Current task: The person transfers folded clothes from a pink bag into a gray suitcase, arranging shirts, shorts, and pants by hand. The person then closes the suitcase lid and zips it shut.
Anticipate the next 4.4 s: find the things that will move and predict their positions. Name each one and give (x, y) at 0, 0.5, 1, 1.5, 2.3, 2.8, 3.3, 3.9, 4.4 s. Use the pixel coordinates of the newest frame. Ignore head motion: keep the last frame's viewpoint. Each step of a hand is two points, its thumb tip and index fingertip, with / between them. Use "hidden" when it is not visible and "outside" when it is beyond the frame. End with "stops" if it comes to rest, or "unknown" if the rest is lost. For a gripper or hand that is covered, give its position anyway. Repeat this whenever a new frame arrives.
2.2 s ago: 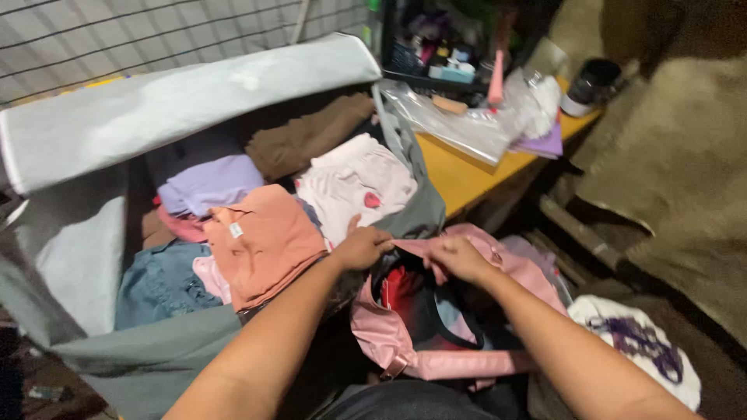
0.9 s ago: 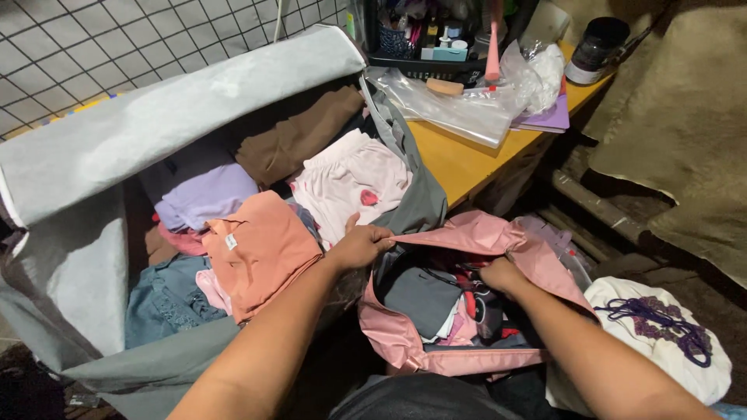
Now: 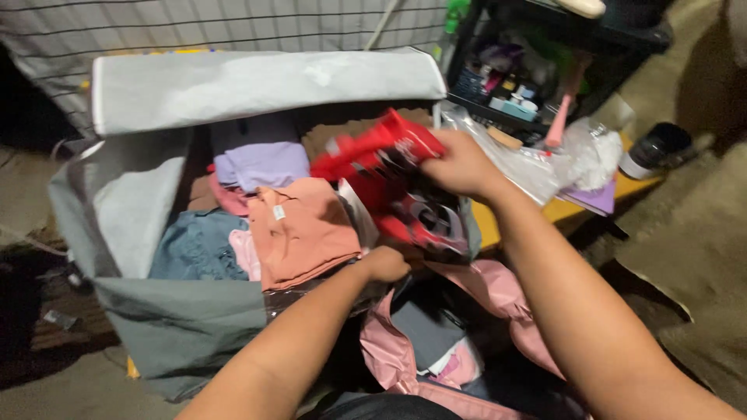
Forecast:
pink duffel bag: (455, 344) (433, 346) (426, 349) (414, 351) (397, 357) (449, 323) (478, 356) (481, 351) (489, 357)
folded red and black jersey: (391, 175) (305, 209) (303, 210) (263, 225) (172, 281) (176, 272) (185, 264) stops
left hand: (407, 267)/(398, 270) (418, 269)/(422, 269) (422, 272)/(427, 259) (418, 273)/(428, 259) (413, 280)/(409, 285) (419, 285)/(421, 285) (427, 273)/(426, 274) (429, 278)/(430, 280) (426, 281)/(426, 285)
right hand: (422, 165)/(413, 155) (346, 242)/(321, 217) (324, 194)/(333, 195) (261, 189)/(253, 184) (205, 293)/(207, 246) (215, 297)/(192, 227) (447, 261)/(449, 259) (496, 314)/(517, 294) (414, 365)/(424, 324)

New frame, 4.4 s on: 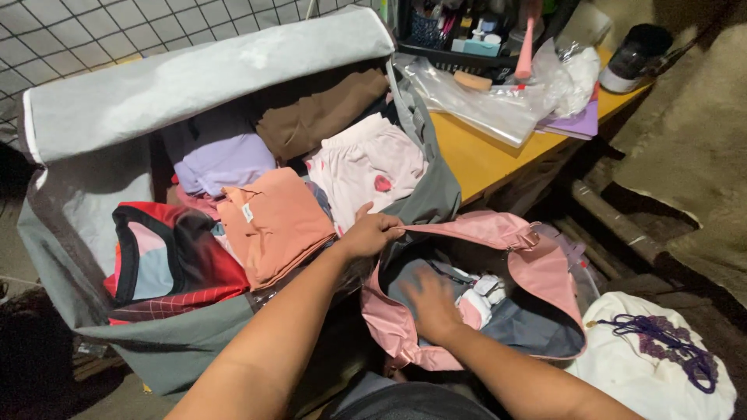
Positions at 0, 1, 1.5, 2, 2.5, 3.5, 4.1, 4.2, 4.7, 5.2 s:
pink duffel bag: (473, 292) (461, 298) (458, 299) (443, 291) (447, 284) (441, 288) (444, 288) (445, 287) (469, 291) (476, 299)
folded stack of gray and flag-print shirts: (420, 289) (456, 282) (453, 192) (336, 126) (358, 170) (324, 143) (248, 210) (248, 207) (257, 210) (257, 210)
left hand: (402, 233)/(404, 236) (402, 236)/(405, 238) (406, 240)/(403, 238) (406, 243)/(402, 241) (402, 243)/(409, 237) (402, 242)/(408, 230) (395, 245)/(398, 225) (400, 248)/(402, 228) (414, 241)/(411, 244) (436, 216)/(433, 219)
right hand: (406, 314)/(409, 274) (465, 262)/(457, 242) (486, 178)/(466, 150) (408, 152)/(372, 131) (389, 194)/(396, 195) (316, 159)/(334, 133) (269, 203)/(276, 177) (291, 196)/(302, 168) (528, 307)/(548, 274) (576, 289)/(579, 289)

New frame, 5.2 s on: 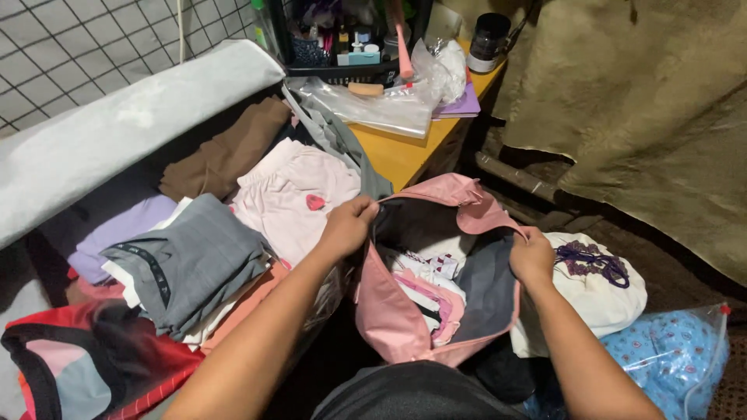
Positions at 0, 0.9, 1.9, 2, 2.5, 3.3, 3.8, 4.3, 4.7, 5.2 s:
pink duffel bag: (438, 271) (439, 271) (428, 265) (428, 265) (432, 266) (426, 264) (421, 272) (413, 280) (406, 275) (395, 283)
folded stack of black-trimmed white and pink clothes: (426, 303) (413, 287) (412, 281) (412, 278) (411, 277) (406, 281) (402, 271) (357, 172) (252, 195) (242, 186)
left hand: (376, 205)/(375, 210) (361, 219)/(362, 224) (361, 221)/(362, 226) (361, 221)/(361, 226) (361, 223)/(363, 227) (357, 221)/(361, 226) (361, 228)/(358, 227) (330, 233)/(343, 225) (331, 237)/(332, 223) (333, 236)/(332, 215)
right hand: (517, 231)/(520, 231) (422, 325)/(447, 282) (408, 322)/(413, 296) (404, 321)/(409, 300) (395, 315)/(408, 288) (404, 314)/(395, 291) (413, 275)/(402, 242) (405, 154)/(368, 127) (277, 165)/(250, 159) (308, 147)/(334, 161)

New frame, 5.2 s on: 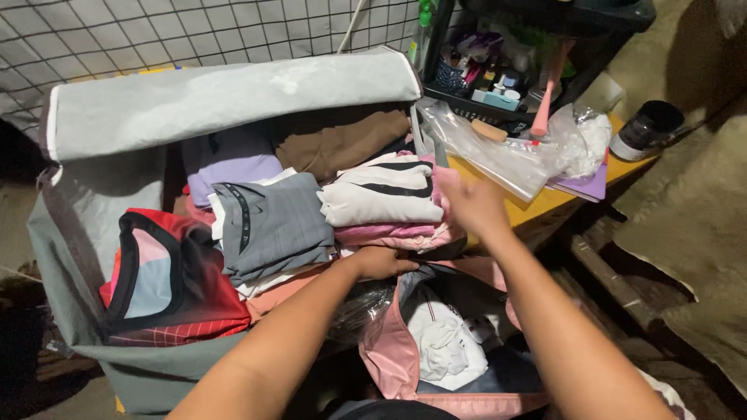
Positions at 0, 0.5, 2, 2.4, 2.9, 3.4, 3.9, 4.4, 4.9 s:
folded stack of black-trimmed white and pink clothes: (388, 201) (393, 199) (402, 231) (406, 231) (410, 219) (353, 191) (215, 153) (207, 215) (108, 161)
gray fabric suitcase lid: (236, 100) (236, 100) (236, 100) (236, 100) (236, 100) (236, 100) (236, 100) (248, 81) (250, 85)
left hand: (417, 269)/(422, 249) (410, 266)/(421, 254) (417, 274)/(425, 244) (422, 281)/(431, 255) (411, 276)/(421, 259) (250, 181)/(267, 179) (153, 156)/(155, 154) (83, 81)/(92, 74) (52, 105)/(74, 72)
right hand: (441, 185)/(455, 206) (426, 197)/(409, 213) (432, 208)/(435, 198) (436, 208)/(422, 210) (447, 194)/(418, 195) (401, 139)/(360, 143) (295, 100)/(253, 106) (226, 155)/(222, 179) (161, 131)/(150, 139)

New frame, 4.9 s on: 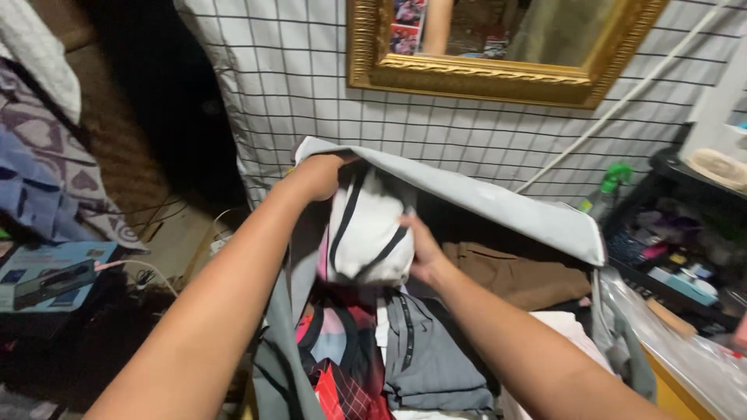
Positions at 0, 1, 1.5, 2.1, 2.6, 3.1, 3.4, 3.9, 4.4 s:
folded stack of black-trimmed white and pink clothes: (368, 231) (335, 263) (340, 268) (333, 274) stops
left hand: (334, 177)/(355, 159) (342, 213)/(337, 211) (362, 284)/(350, 233) (500, 275)/(485, 263) outside outside outside outside outside
right hand: (400, 217)/(378, 217) (352, 240)/(340, 250) (371, 234)/(363, 248) (520, 283)/(514, 273) outside outside outside outside outside

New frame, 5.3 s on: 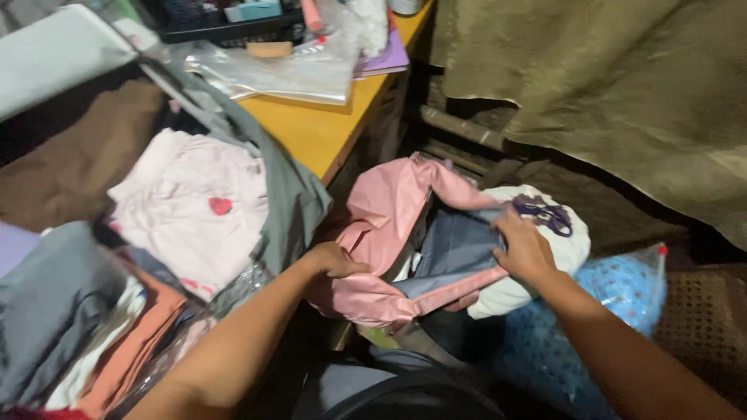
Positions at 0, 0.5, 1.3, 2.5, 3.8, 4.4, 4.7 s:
pink duffel bag: (406, 245) (396, 232) (401, 1) outside (303, 8) stops
folded white printed clothes: (406, 266) (406, 266) (406, 266) (406, 266) outside outside outside
left hand: (366, 271)/(335, 279) (350, 209)/(346, 230) outside (245, 2)/outside (291, 14)/(274, 1) (300, 53)/(296, 18) (325, 47)/outside
right hand: (491, 259)/(494, 241) (454, 207)/(446, 199) outside outside (320, 47)/outside outside/(354, 7) outside

